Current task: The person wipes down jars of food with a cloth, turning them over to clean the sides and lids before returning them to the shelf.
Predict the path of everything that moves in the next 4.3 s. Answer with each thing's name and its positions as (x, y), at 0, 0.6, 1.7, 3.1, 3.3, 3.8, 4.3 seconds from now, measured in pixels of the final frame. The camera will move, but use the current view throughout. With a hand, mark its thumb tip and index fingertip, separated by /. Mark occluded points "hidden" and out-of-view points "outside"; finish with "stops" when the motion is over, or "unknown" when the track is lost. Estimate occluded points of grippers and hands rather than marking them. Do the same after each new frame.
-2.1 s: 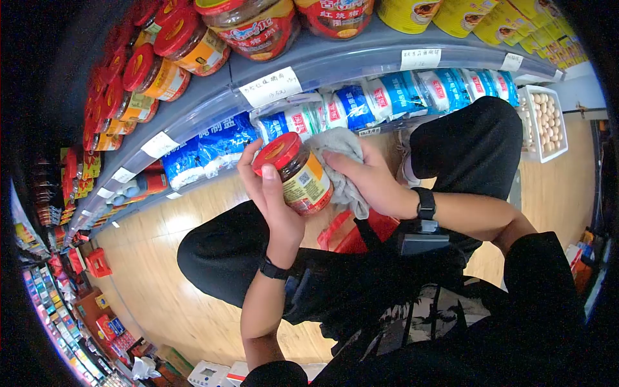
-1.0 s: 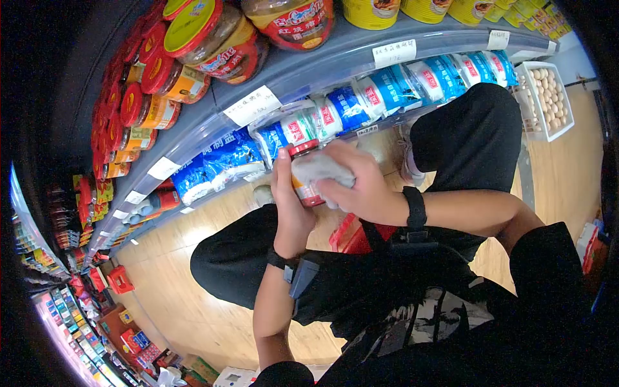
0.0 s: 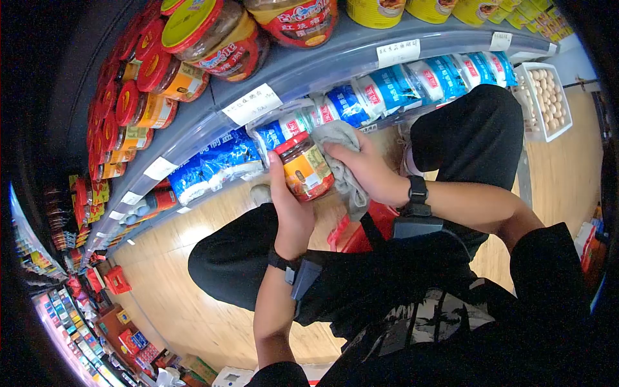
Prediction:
gray cloth: (343, 163) (318, 173) (337, 167) (332, 187) (323, 190) (330, 148) (319, 177)
red-lidded jar with orange label: (304, 167) (297, 171) (300, 170) (280, 158) (275, 160) (289, 161) (300, 161)
left hand: (264, 154)/(292, 142) (275, 156)/(290, 154) (274, 154)/(299, 146) (246, 153)/(263, 134) (244, 157)/(260, 140) (269, 155)/(275, 140) (320, 175)/(285, 145)
right hand: (326, 144)/(319, 131) (316, 185)/(308, 162) (323, 152)/(314, 142) (317, 176)/(308, 171) (315, 191)/(308, 182) (325, 141)/(322, 129) (329, 187)/(307, 185)

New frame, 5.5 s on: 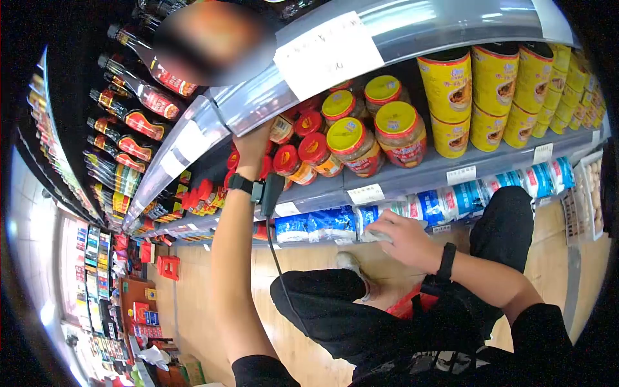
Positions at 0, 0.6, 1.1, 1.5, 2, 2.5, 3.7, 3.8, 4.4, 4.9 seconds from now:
gray cloth: (378, 235) (379, 229) (372, 232) (372, 233) (376, 235) (371, 244) stops
red-lidded jar with orange label: (279, 127) (287, 132) stops
left hand: (273, 112)/(260, 103) (295, 134)/(291, 128) (288, 143)/(284, 122) (290, 132)/(278, 121) (290, 166)/(284, 155) (284, 169)/(280, 159) (278, 166)/(273, 156) (287, 167)/(283, 154) (304, 166)/(302, 153) (285, 172)/(269, 160)
right hand: (381, 243)/(370, 229) (383, 238)/(372, 223) (378, 238)/(368, 226) (379, 239)/(368, 227) (383, 242)/(372, 230) (378, 249)/(365, 238) stops

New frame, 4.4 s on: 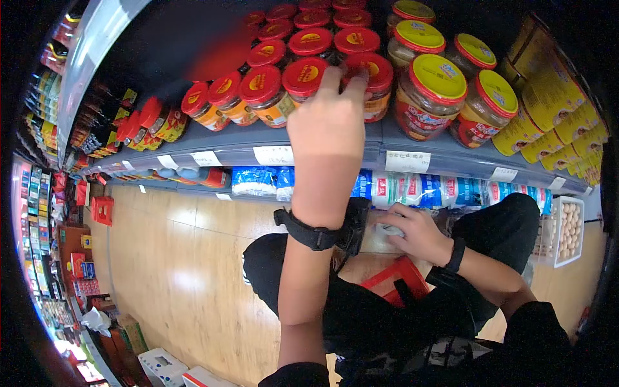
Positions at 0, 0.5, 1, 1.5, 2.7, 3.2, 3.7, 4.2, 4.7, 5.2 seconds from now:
left hand: (356, 96)/(358, 76) (320, 97)/(296, 69) (280, 122)/(248, 109) (279, 122)/(251, 112) (329, 119)/(299, 110) (317, 113)/(285, 98) (318, 92)/(313, 74) (383, 113)/(380, 74) (380, 108)/(379, 68) (378, 108)/(379, 69)
right hand: (394, 237)/(380, 222) (395, 236)/(383, 221) (391, 233)/(379, 220) (385, 237)/(373, 222) (394, 238)/(384, 223) (399, 235)/(389, 220) (400, 235)/(390, 219) stops

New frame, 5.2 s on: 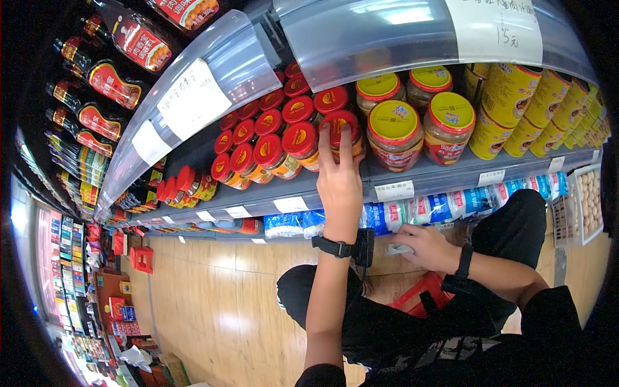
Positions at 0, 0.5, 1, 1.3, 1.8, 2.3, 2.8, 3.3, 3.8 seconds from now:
gray cloth: (399, 250) (400, 248) (405, 244) (410, 239) (408, 237) (426, 241) (424, 257) (410, 275) (427, 257)
red-lidded jar with orange label: (271, 126) (271, 126) (262, 130) (256, 133) (210, 151) (392, 242) (397, 252) (395, 247) (396, 241)
left hand: (356, 155)/(346, 127) (357, 156)/(343, 126) (283, 128)/(270, 112) (279, 128)/(269, 117) (167, 160)/(186, 137) (363, 218)/(392, 214) (398, 232)/(394, 221) (394, 229)/(387, 221) (368, 223)/(381, 217)
right hand: (405, 255)/(394, 243) (406, 254)/(394, 242) (411, 250)/(399, 237) (417, 247)/(407, 233) (412, 245)/(404, 230) (419, 249)/(418, 228) (415, 264)/(412, 258) (406, 286)/(404, 282) (422, 228)/(414, 220)

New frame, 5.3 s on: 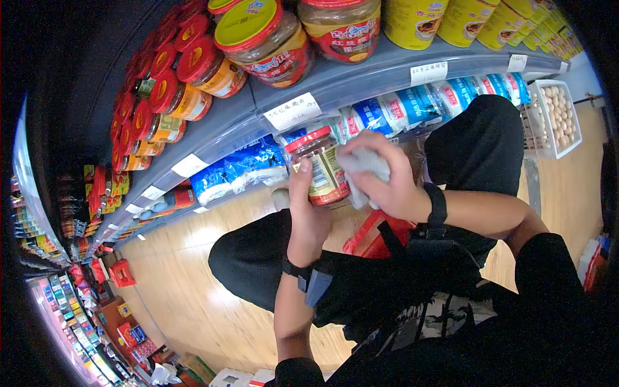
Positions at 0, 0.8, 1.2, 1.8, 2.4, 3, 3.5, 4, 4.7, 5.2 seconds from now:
gray cloth: (364, 170) (355, 171) (356, 177) (353, 181) (358, 174) (356, 183) (359, 188) (356, 197) (346, 196) (350, 191)
red-lidded jar with orange label: (320, 167) (320, 163) (313, 165) (308, 167) (315, 166) (311, 169) (313, 170) (305, 165) (298, 155) (301, 159)
left hand: (300, 160)/(313, 146) (303, 158)/(311, 144) (274, 161)/(302, 144) (287, 156)/(302, 141) (299, 156)/(307, 141) (277, 161)/(304, 147) (295, 158)/(302, 144) (266, 158)/(296, 129) (277, 152)/(287, 133) (282, 157)/(283, 137)
right hand: (353, 174)/(345, 149) (348, 180)/(345, 145) (348, 181)/(347, 153) (348, 186)/(348, 157) (351, 183)/(350, 154) (351, 188)/(349, 159) (350, 173)/(347, 154) (348, 175)/(334, 162) (337, 195)/(328, 176) (334, 182)/(329, 167)

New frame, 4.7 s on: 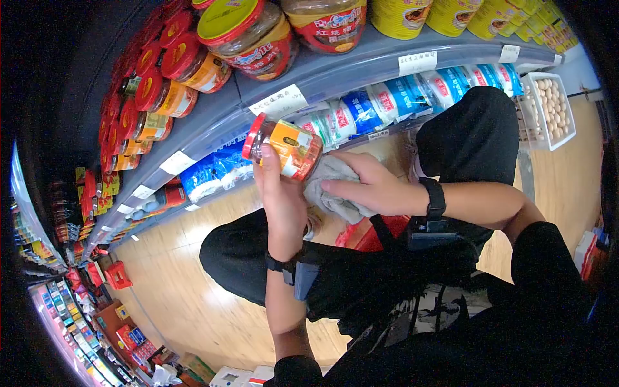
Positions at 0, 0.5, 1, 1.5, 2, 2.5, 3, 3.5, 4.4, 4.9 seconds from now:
gray cloth: (334, 189) (339, 183) (335, 187) (351, 158) (348, 179) (335, 205) (345, 191) (330, 207) (310, 147) (312, 159)
red-lidded jar with orange label: (284, 148) (287, 152) (288, 148) (292, 154) (289, 153) (279, 150) (277, 154) (243, 184) (115, 85) (122, 89)
left hand: (262, 145)/(272, 127) (267, 151)/(269, 130) (278, 144)/(268, 136) (278, 150)/(272, 131) (251, 155)/(272, 122) (268, 153)/(257, 136) (277, 154)/(259, 138) (244, 190)/(208, 164) (103, 82)/(100, 73) (110, 85)/(115, 69)
right hand: (325, 188)/(315, 169) (322, 175)/(317, 160) (325, 181)/(320, 166) (340, 134)/(331, 127) (327, 159)/(318, 145) (320, 202)/(307, 190) (325, 164)/(307, 167) (302, 190)/(271, 152) (297, 132)/(291, 113) (296, 152)/(291, 136)

